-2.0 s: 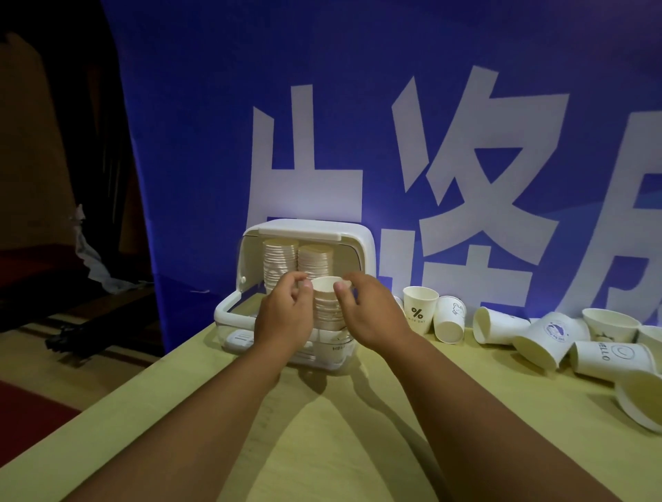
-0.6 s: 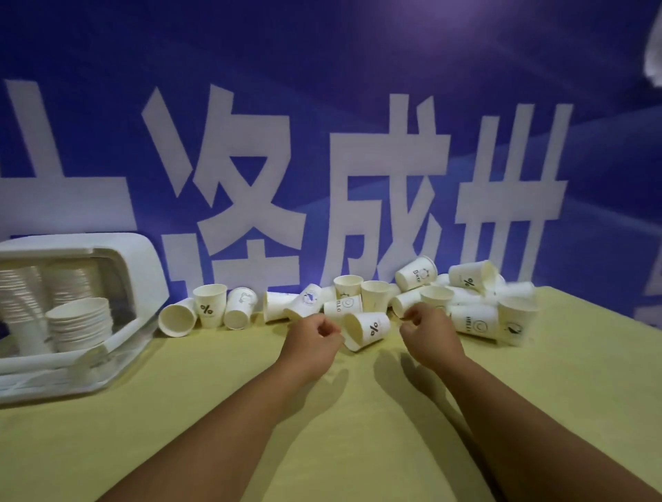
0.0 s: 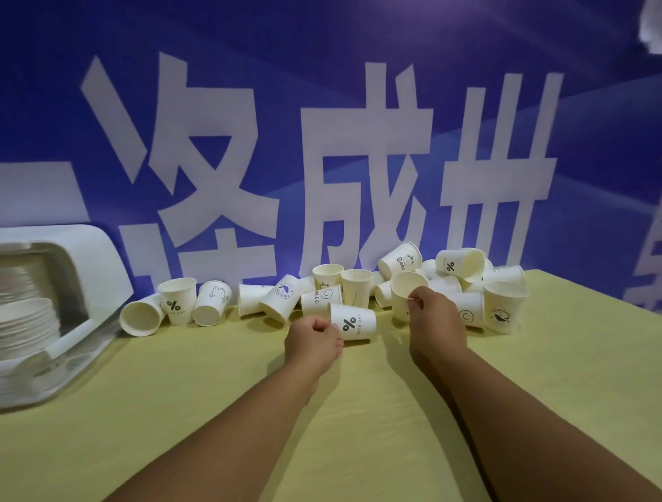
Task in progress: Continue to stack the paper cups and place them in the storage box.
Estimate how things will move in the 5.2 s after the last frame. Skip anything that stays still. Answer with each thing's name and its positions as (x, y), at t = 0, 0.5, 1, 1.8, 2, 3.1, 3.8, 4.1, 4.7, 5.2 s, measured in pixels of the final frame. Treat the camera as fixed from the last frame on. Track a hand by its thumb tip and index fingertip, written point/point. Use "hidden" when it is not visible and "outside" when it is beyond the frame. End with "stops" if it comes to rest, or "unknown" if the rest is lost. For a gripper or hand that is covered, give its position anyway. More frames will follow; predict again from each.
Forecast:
white paper cup with percent logo: (353, 323) (255, 307) (39, 290) (15, 292) (31, 298) hidden hidden hidden hidden hidden
white paper cup: (408, 295) (302, 286) (115, 285) (53, 260) (27, 248) outside hidden hidden hidden hidden
white paper cup with blue logo: (282, 298) (282, 298) (282, 298) (282, 298) (282, 298) (282, 298) (282, 298) (282, 298) (282, 298) (258, 313)
HELLO smiley paper cup: (322, 300) (322, 300) (322, 300) (322, 300) (322, 300) (322, 300) (322, 300) (322, 300) (322, 300) (303, 308)
left hand: (330, 325)/(332, 327) (233, 299)/(230, 314) (4, 284)/outside outside outside outside (78, 344)/(68, 350) (204, 340)/(200, 343) (285, 325)/(286, 310) (239, 328)/(247, 315)
right hand: (416, 297)/(409, 300) (321, 285)/(319, 285) (149, 278)/(149, 275) (89, 258)/(98, 254) (69, 249)/(77, 244) (25, 291)/(33, 280) (132, 319)/(127, 327) (251, 318)/(247, 324) (327, 317)/(327, 304) (320, 309)/(317, 305)

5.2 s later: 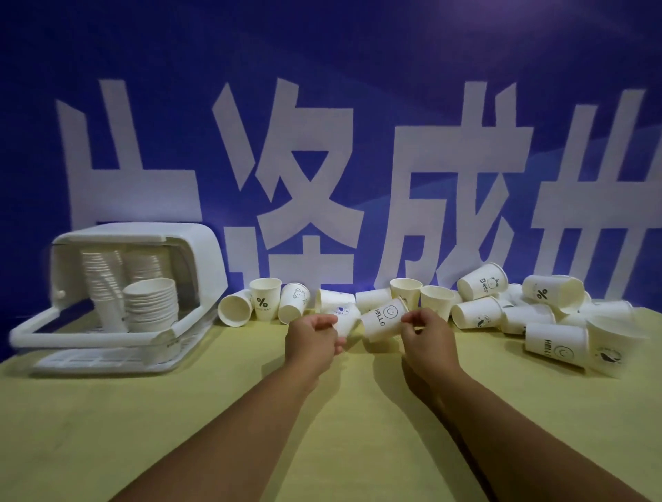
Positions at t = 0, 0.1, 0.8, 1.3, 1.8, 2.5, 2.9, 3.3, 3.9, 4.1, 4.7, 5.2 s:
white paper cup with blue logo: (340, 319) (330, 313) (161, 257) (140, 270) (163, 280) hidden hidden hidden hidden hidden hidden hidden
HELLO smiley paper cup: (385, 320) (370, 321) (225, 272) (192, 245) (186, 233) (148, 278) (155, 284) hidden hidden hidden hidden hidden
HELLO smiley paper cup: (556, 344) (556, 344) (556, 344) (556, 344) (556, 344) (556, 344) (556, 344) (556, 344) (556, 344) (556, 344) (551, 336) (546, 330)
left hand: (326, 331)/(334, 319) (311, 330)/(318, 322) (121, 261)/(124, 259) (111, 266)/(120, 269) (141, 293)/(147, 284) (109, 277)/(107, 259) (129, 285)/(131, 275) (133, 289)/(128, 296) (327, 319)/(323, 332) (384, 323)/(381, 332) (485, 331)/(482, 299) (476, 326)/(471, 301)
right hand: (404, 323)/(402, 318) (390, 317)/(394, 314) (244, 263)/(242, 267) (211, 232)/(212, 233) (200, 233)/(200, 229) (159, 264)/(171, 247) (166, 275)/(173, 266) (190, 284)/(189, 286) (370, 312)/(365, 317) (430, 317)/(427, 322) (537, 326)/(571, 316) (558, 329)/(575, 324)

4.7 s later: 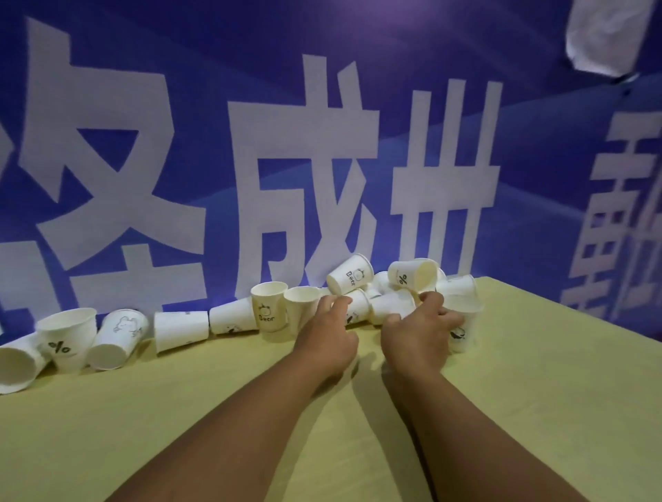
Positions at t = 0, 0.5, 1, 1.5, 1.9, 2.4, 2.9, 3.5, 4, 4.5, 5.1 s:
white paper cup with small print: (356, 306) (358, 315) (328, 309) (165, 318) outside outside outside hidden hidden hidden hidden
HELLO smiley paper cup: (403, 328) (401, 320) (374, 298) (188, 309) outside outside outside outside outside hidden hidden
left hand: (351, 329)/(347, 294) (345, 324)/(339, 297) (330, 325)/(309, 297) (159, 348)/(128, 320) outside outside outside outside outside outside (69, 375)/(56, 396)
right hand: (396, 315)/(423, 300) (413, 315)/(427, 307) (393, 289)/(386, 298) (237, 291)/(237, 290) (38, 291)/(49, 286) outside outside outside outside outside (146, 347)/(139, 356)

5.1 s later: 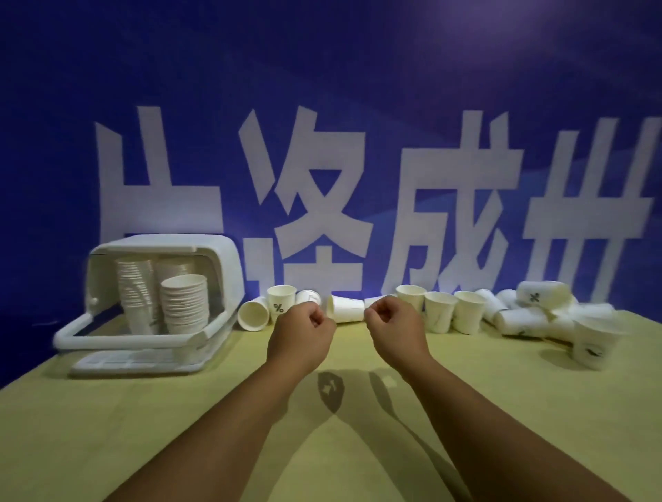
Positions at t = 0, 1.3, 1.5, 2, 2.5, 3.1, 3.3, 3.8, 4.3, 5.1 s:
Deer print paper cup: (469, 312) (497, 319) (496, 316) (367, 300) (219, 267) (180, 269) (186, 278) hidden hidden hidden
white paper cup with dark round logo: (596, 342) (601, 334) (572, 326) (421, 301) (272, 271) (215, 241) (207, 233) (172, 270) (175, 280) hidden
stack of nested paper cups: (186, 313) (186, 313) (186, 313) (186, 313) (186, 313) (186, 313) (186, 313) (186, 313) (186, 313) (194, 298)
left hand: (328, 319)/(326, 328) (487, 315)/(487, 322) (490, 326)/(481, 319) (363, 291)/(354, 299) (211, 262)/(204, 277) (173, 262)/(171, 270) (198, 282)/(181, 283) (183, 292)/(152, 257) (167, 284)/(163, 268) (200, 310)/(179, 272)
right hand: (367, 311)/(366, 315) (602, 338)/(596, 340) (576, 327)/(572, 330) (424, 302)/(424, 304) (293, 268)/(294, 276) (240, 238)/(241, 243) (231, 233)/(233, 237) (200, 255)/(207, 246) (195, 277)/(205, 265) (195, 304)/(212, 278)

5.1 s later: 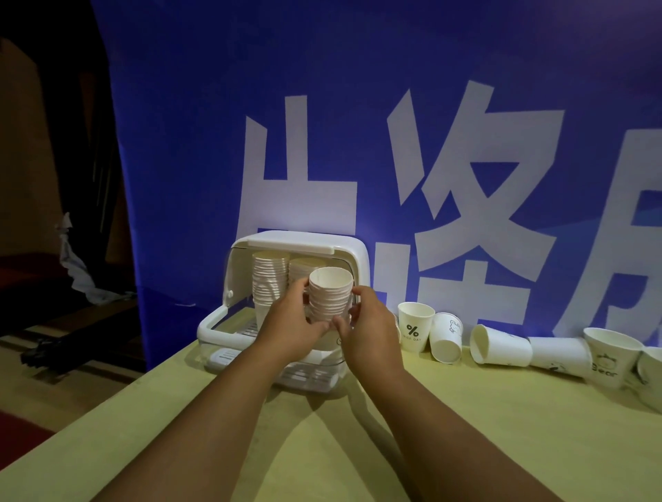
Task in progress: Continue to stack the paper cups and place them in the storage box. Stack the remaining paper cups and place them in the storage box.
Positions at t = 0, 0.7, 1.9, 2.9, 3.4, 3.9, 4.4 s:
Deer print paper cup: (610, 357) (610, 357) (610, 357) (620, 359) (607, 366) (423, 317) (322, 318)
white paper cup with faint print: (652, 377) (652, 377) (652, 377) outside outside (474, 323) (368, 278)
left hand: (335, 323)/(315, 276) (325, 327)/(325, 322) (437, 360)/(442, 367) (611, 380)/(617, 344) (596, 362)/(591, 367) (411, 310)/(405, 314) (316, 309)/(312, 314)
right hand: (330, 315)/(350, 287) (335, 320)/(337, 324) (508, 368)/(502, 370) outside outside (490, 320)/(496, 317) (378, 270)/(378, 266)

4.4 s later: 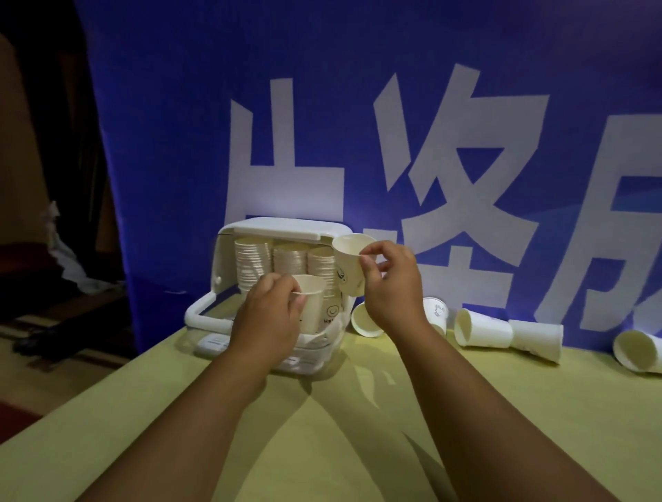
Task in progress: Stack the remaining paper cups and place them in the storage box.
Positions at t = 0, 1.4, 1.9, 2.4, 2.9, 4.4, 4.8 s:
Deer print paper cup: (307, 302) (312, 333) (315, 340) hidden hidden hidden hidden
white paper cup with faint print: (353, 263) (311, 316) (315, 319) hidden hidden hidden hidden
white paper cup with dark print: outside outside outside outside outside (367, 301) (295, 273)
white paper cup with percent logo: outside outside outside outside outside (437, 327) (358, 275)
left hand: (301, 294)/(298, 299) (309, 303)/(305, 294) (469, 360)/(465, 361) outside outside (390, 331)/(353, 269) (320, 292)/(276, 248)
right hand: (362, 255)/(361, 251) (341, 307)/(342, 299) (545, 355)/(544, 355) outside outside (473, 322)/(472, 317) (388, 268)/(383, 270)

